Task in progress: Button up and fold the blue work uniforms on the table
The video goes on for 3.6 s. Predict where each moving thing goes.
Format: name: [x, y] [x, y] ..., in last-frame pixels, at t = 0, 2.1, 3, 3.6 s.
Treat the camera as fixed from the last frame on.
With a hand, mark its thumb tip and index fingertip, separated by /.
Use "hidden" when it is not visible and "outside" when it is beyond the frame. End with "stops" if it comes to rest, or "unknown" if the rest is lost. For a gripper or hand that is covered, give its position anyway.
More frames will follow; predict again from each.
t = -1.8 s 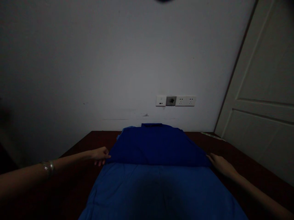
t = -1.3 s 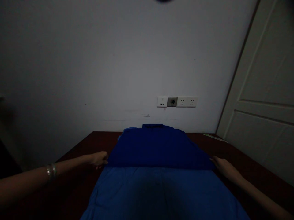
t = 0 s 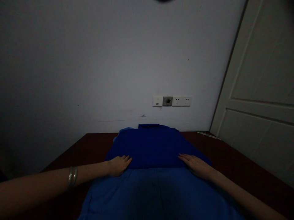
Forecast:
dark blue work shirt: [155, 149] [153, 143] [167, 112] [257, 121]
left hand: [123, 169]/[133, 159] [121, 159]/[129, 156] [133, 91]/[136, 89] [184, 80]/[186, 78]

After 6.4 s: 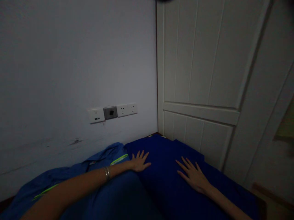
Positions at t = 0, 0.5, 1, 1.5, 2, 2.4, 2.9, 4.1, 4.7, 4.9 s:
light blue work shirt: [96, 196] [96, 196] [96, 196] [96, 196] [96, 196] [96, 196] [96, 196] [96, 196] [98, 212] [99, 209]
left hand: [151, 162]/[148, 152] [154, 158]/[152, 149] [145, 148]/[142, 144] [138, 146]/[134, 143] [129, 153]/[128, 147] [98, 175]/[98, 166] outside/[67, 202] outside/[67, 205] [73, 188]/[73, 184] [78, 186]/[78, 179]

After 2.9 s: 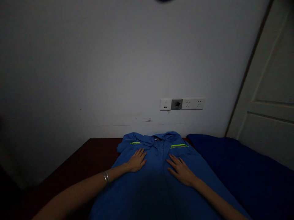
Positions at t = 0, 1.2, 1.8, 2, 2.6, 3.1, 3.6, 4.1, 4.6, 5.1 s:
light blue work shirt: [162, 175] [162, 175] [160, 171] [160, 170] [162, 169] [163, 168] [163, 167] [162, 170] [162, 172] [163, 174]
left hand: [147, 160]/[147, 153] [146, 162]/[147, 154] [150, 146]/[149, 145] [151, 147]/[151, 143] [148, 135]/[148, 137] [149, 129]/[149, 127] [145, 137]/[144, 131] [145, 143]/[145, 140] [151, 146]/[151, 150] [152, 146]/[153, 144]
right hand: [169, 169]/[166, 160] [169, 169]/[166, 160] [168, 141]/[167, 141] [166, 141]/[166, 140] [169, 140]/[171, 137] [171, 135]/[169, 132] [169, 136]/[169, 132] [171, 136]/[170, 134] [169, 143]/[171, 147] [166, 147]/[165, 143]

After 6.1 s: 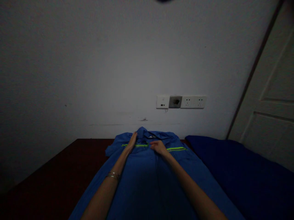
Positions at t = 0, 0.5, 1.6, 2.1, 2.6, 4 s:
left hand: [136, 133]/[137, 131] [140, 138]/[141, 137] [146, 139]/[146, 137] [149, 146]/[151, 143] [150, 145]/[150, 143] [152, 147]/[153, 146]
right hand: [151, 148]/[148, 145] [151, 149]/[149, 145] [162, 143]/[161, 143] [161, 149]/[162, 148] [161, 146]/[158, 141] [156, 144]/[155, 140]

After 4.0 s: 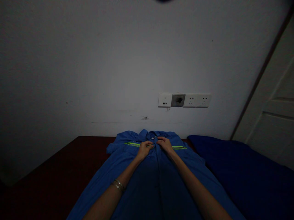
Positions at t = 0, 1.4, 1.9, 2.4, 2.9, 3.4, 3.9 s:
right hand: [157, 143]/[156, 139] [156, 146]/[156, 141] [156, 146]/[156, 143] [157, 145]/[155, 143] [156, 146]/[154, 145] stops

